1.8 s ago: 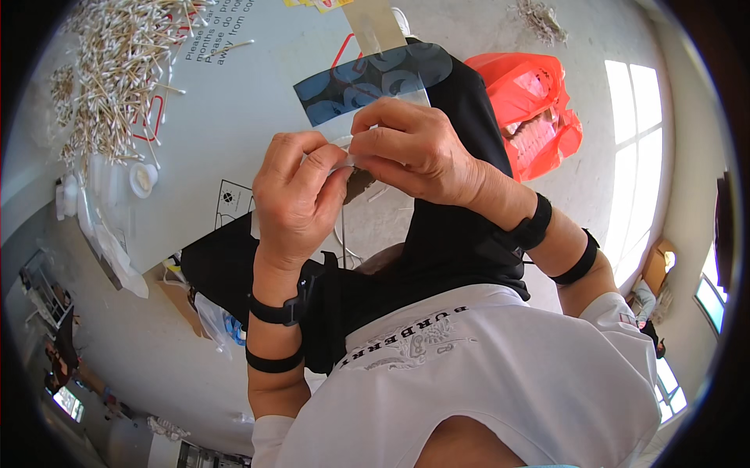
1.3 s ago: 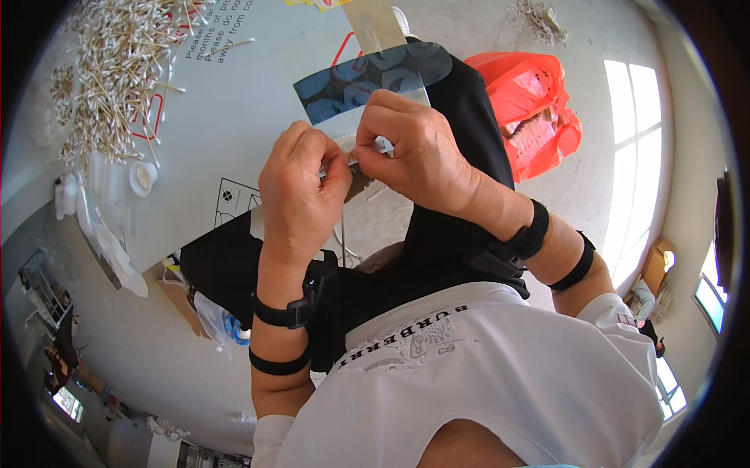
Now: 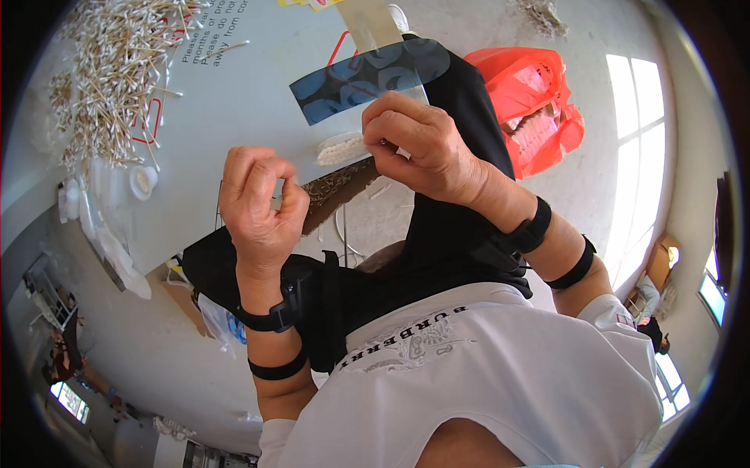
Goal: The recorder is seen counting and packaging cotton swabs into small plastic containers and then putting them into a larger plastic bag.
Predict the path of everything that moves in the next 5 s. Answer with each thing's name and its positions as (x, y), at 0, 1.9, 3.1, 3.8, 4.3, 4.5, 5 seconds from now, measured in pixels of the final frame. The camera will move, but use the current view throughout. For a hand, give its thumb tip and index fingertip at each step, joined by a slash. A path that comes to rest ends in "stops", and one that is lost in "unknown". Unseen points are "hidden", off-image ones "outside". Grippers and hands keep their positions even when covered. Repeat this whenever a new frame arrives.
clear pack of cotton swabs with yellow label: (343, 149) (340, 146) (339, 152) (339, 151) (329, 146) (340, 141) (330, 176)
left hand: (293, 177)/(292, 169) (328, 159)/(319, 158) (335, 171)/(326, 147) (327, 165)/(326, 148) (325, 184)/(325, 167) (353, 198)/(340, 173) (356, 180)/(325, 157)
right hand: (372, 153)/(380, 143) (366, 142)/(370, 134) (365, 159)/(353, 139) (367, 157)/(357, 140) (368, 154)/(355, 118) (348, 140)/(343, 135) (363, 171)/(341, 144)

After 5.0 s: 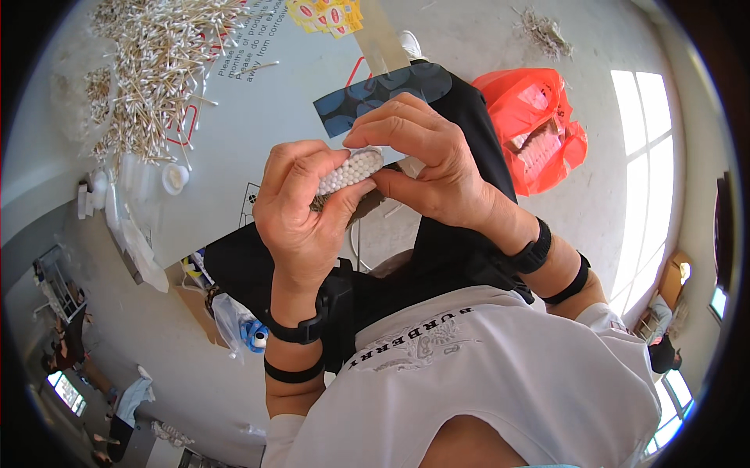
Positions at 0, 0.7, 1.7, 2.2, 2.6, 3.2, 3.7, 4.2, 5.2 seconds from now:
clear pack of cotton swabs with yellow label: (348, 173) (355, 170) (351, 158) (357, 163) (370, 182) (378, 190) (363, 176) (360, 168) (352, 149)
left hand: (369, 179)/(344, 156) (352, 182)/(337, 158) (337, 181)/(327, 162) (343, 187)/(348, 168) (349, 194)/(353, 175) (359, 204)/(357, 183) (348, 193)/(346, 172) (351, 182)/(345, 160) (329, 172)/(309, 141)
right hand: (376, 173)/(357, 147) (382, 170)/(363, 150) (381, 173)/(373, 147) (376, 188)/(368, 162) (380, 200)/(373, 176) (388, 198)/(377, 181) (383, 188)/(380, 163) (374, 179)/(372, 156) (384, 146)/(390, 145)

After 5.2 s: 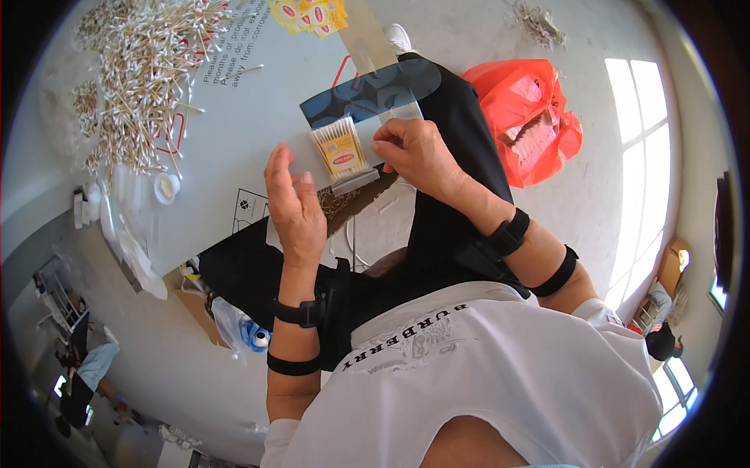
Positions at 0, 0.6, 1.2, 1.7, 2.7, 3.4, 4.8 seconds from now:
clear pack of cotton swabs with yellow label: (341, 151) (352, 144) (346, 133) (346, 126) (352, 128) (339, 130) (341, 131)
left hand: (319, 176)/(297, 145) (331, 179)/(337, 139) (342, 141)/(341, 121) (332, 133)/(332, 112) (334, 135)/(338, 119) (339, 133)/(334, 121) (331, 133)/(323, 129)
right hand: (373, 146)/(380, 145) (351, 133)/(355, 118) (363, 136)/(350, 118) (363, 130)/(353, 112) (365, 134)/(358, 118) (359, 137)/(353, 122) (365, 125)/(369, 122)

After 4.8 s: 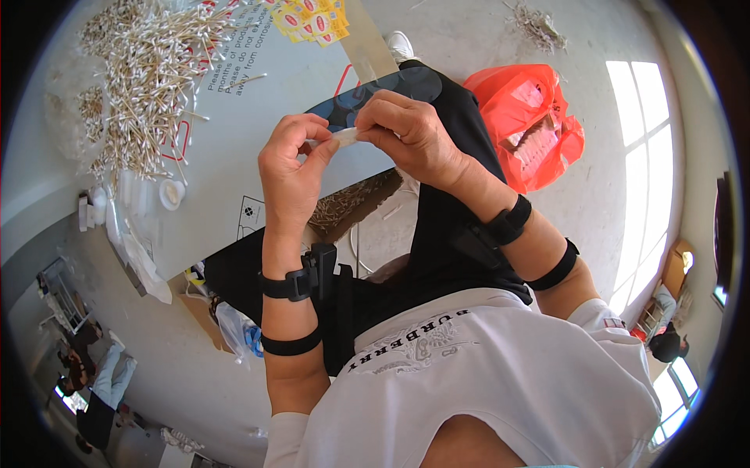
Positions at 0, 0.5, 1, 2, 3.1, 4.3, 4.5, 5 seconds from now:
clear pack of cotton swabs with yellow label: (342, 138) (342, 139) (347, 128) (349, 143) (345, 145) (335, 139) (333, 140) (343, 161)
left hand: (333, 140)/(325, 136) (322, 144)/(315, 143) (345, 136)/(338, 123) (335, 130)/(336, 120) (341, 144)/(332, 142) (371, 185)/(345, 141) (333, 149)/(306, 137) (355, 169)/(332, 149)
right hand: (366, 132)/(370, 130) (364, 131)/(373, 126) (361, 123)/(370, 119) (354, 126)/(348, 117) (359, 141)/(364, 135) (370, 141)/(376, 133) (349, 142)/(361, 123) (357, 167)/(351, 146)

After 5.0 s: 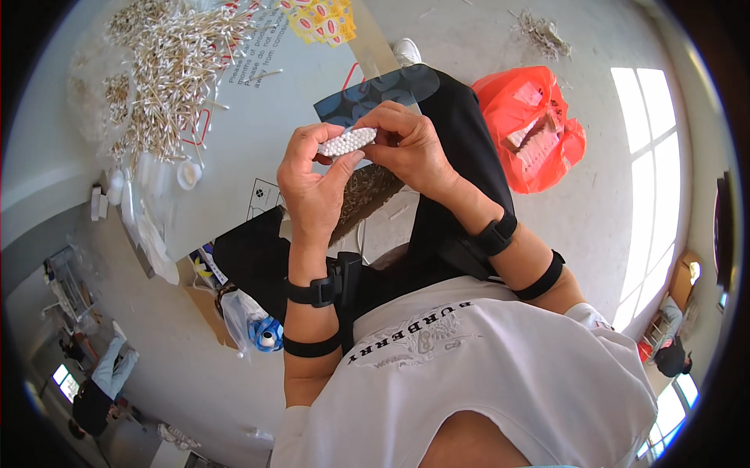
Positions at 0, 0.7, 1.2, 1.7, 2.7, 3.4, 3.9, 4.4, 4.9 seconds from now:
clear pack of cotton swabs with yellow label: (347, 143) (352, 172) (352, 161) (347, 166) outside outside stops
small empty clear plastic bag: hidden hidden hidden hidden hidden (165, 224) (253, 186) (325, 179) (331, 185)
left hand: (358, 153)/(338, 133) (357, 174)/(338, 162) (355, 177)/(336, 156) (334, 179)/(331, 161) (294, 138)/(288, 134) (188, 223)/(183, 226) (249, 202)/(238, 209) (203, 173)/(201, 174) (309, 180)/(314, 181)
right hand: (360, 152)/(355, 133) (370, 175)/(360, 155) (367, 182)/(363, 158) (365, 180)/(354, 155) outside (286, 74)/(283, 75) (258, 205)/(251, 191) (309, 166)/(308, 171) (326, 177)/(330, 185)

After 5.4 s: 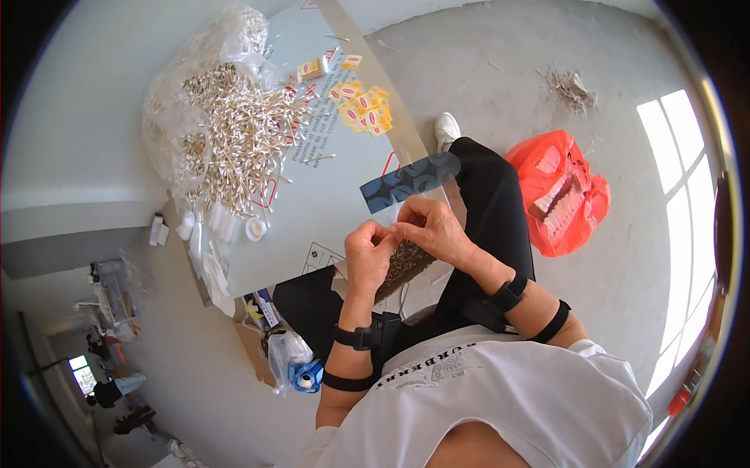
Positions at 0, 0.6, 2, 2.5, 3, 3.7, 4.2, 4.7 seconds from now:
small empty clear plastic bag: (393, 226) (420, 211) (477, 149) (466, 160) (454, 166) (450, 161) (436, 171) (436, 171)
left hand: (397, 231)/(388, 242) (417, 207)/(410, 215) (448, 146)/(449, 140) (437, 152)/(439, 147) (434, 154)/(430, 152) (439, 168)/(431, 151) (335, 230)/(317, 216) (297, 189)/(283, 186)
right hand: (398, 222)/(408, 218) (412, 203)/(415, 212) (464, 159)/(459, 163) (452, 167)/(450, 172) (442, 181)/(451, 192) (446, 165)/(452, 175) (440, 191)/(445, 200) (347, 162)/(349, 151)

